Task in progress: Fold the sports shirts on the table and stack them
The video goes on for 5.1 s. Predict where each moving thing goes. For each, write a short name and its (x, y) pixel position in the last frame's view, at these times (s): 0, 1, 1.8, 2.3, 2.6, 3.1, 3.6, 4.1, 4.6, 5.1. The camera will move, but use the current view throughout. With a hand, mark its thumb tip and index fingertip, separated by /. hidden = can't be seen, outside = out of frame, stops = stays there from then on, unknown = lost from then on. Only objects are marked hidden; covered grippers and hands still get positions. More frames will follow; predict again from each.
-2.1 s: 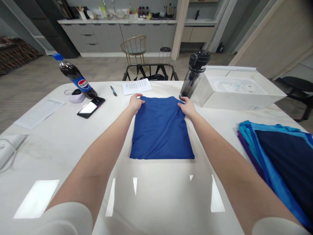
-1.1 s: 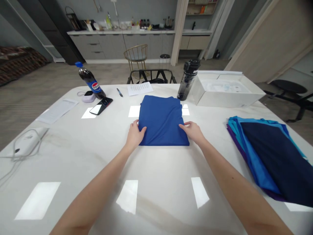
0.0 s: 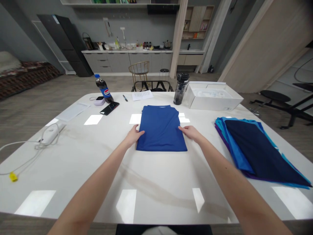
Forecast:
royal blue polo shirt: (161, 128) (162, 128) (159, 126) (159, 126) (159, 126) (159, 126) (161, 129) (161, 144) (163, 156) (162, 156)
left hand: (145, 131)/(139, 125) (152, 107)/(153, 105) (158, 118)/(157, 113) (155, 115)/(153, 111) (160, 126)/(157, 120) (161, 137)/(156, 128) (141, 145)/(140, 138) (136, 170)/(139, 167) (139, 147)/(139, 142) (148, 125)/(142, 122)
right hand: (177, 128)/(183, 133) (174, 107)/(174, 108) (167, 121)/(168, 116) unknown

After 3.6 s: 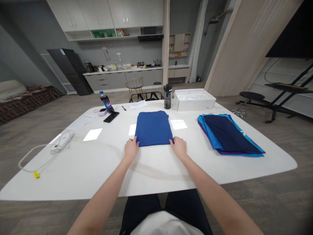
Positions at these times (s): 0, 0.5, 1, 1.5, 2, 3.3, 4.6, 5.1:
royal blue polo shirt: (154, 128) (154, 139) (157, 148) (157, 150) (157, 150) (232, 128) (192, 134) (115, 141)
stack of folded sports shirts: (225, 133) (225, 133) (225, 133) (225, 133) (225, 133) hidden (209, 135) (127, 142)
left hand: (138, 141)/(137, 136) (135, 159)/(138, 158) (137, 141)/(136, 138) (143, 125)/(138, 124) (144, 127)/(142, 128) (208, 100)/(203, 99) (184, 129)/(177, 126) (106, 138)/(104, 137)
right hand: (171, 139)/(173, 138) (176, 156)/(179, 159) (174, 141)/(178, 139) (166, 127)/(172, 127) (167, 127)/(169, 129) (247, 103)/(251, 103) (202, 135)/(203, 132) (124, 144)/(126, 140)

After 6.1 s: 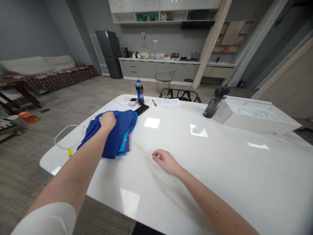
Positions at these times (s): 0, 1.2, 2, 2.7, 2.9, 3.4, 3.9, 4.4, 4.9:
royal blue polo shirt: (112, 132) (208, 177) (195, 186) (197, 177) (192, 176) (198, 185) (181, 165) (179, 165) (196, 166)
left hand: (114, 116)/(114, 117) (205, 153)/(199, 145) (205, 151)/(204, 153) (194, 134)/(195, 133) (178, 132)/(177, 129) (191, 133)/(191, 137) (140, 132)/(138, 126) (169, 146)/(163, 136) (169, 147)/(162, 136)
right hand: (154, 157)/(152, 157) (211, 182)/(205, 169) (222, 168)/(220, 164) (219, 153)/(219, 148) (212, 149)/(219, 143) (197, 148)/(193, 138) (197, 142)/(202, 140) (179, 148)/(180, 147) (275, 176)/(277, 178)

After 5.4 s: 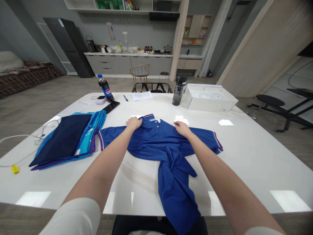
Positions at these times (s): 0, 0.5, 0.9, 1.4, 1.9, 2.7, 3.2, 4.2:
royal blue polo shirt: (164, 150) (163, 151) (164, 151) (163, 149) (162, 150) (162, 146) (161, 139) (167, 139)
left hand: (142, 120)/(138, 120) (142, 120)/(147, 120) (144, 123)/(141, 122) (148, 116)/(150, 113) (154, 115)/(153, 111) (158, 116)/(158, 112) (158, 110)/(158, 107) (138, 116)/(134, 112)
right hand: (175, 126)/(173, 124) (170, 129)/(170, 129) (174, 121)/(175, 127) (171, 125)/(171, 123) (172, 120)/(168, 118) (166, 116)/(165, 113) (164, 110)/(165, 108) (200, 118)/(202, 116)

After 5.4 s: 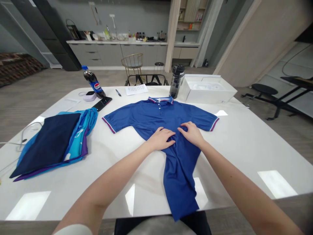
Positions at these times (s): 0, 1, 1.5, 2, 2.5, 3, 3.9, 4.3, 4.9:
royal blue polo shirt: (169, 134) (160, 138) (154, 143) (161, 144) (163, 147) stops
left hand: (174, 140)/(176, 134) (132, 203)/(142, 205) (126, 210)/(126, 205) (146, 182)/(144, 178) (149, 157)/(148, 147) (152, 150)/(149, 138) (135, 113)/(129, 110) (149, 108)/(146, 104) (157, 109)/(153, 105)
right hand: (179, 128)/(181, 127) (182, 189)/(176, 183) (184, 195)/(182, 191) (210, 192)/(208, 188) unknown

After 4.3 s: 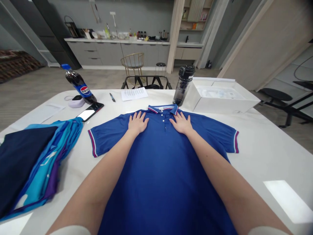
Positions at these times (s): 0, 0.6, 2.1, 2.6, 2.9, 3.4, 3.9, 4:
royal blue polo shirt: (164, 166) (164, 166) (164, 166) (164, 166) (171, 165) (173, 161) (172, 170) (164, 170)
left hand: (149, 118)/(145, 113) (158, 121)/(153, 114) (154, 119)/(149, 113) (165, 119)/(164, 118) (188, 111)/(189, 112) (190, 113)/(190, 112) (172, 103)/(176, 107) (163, 104)/(169, 111)

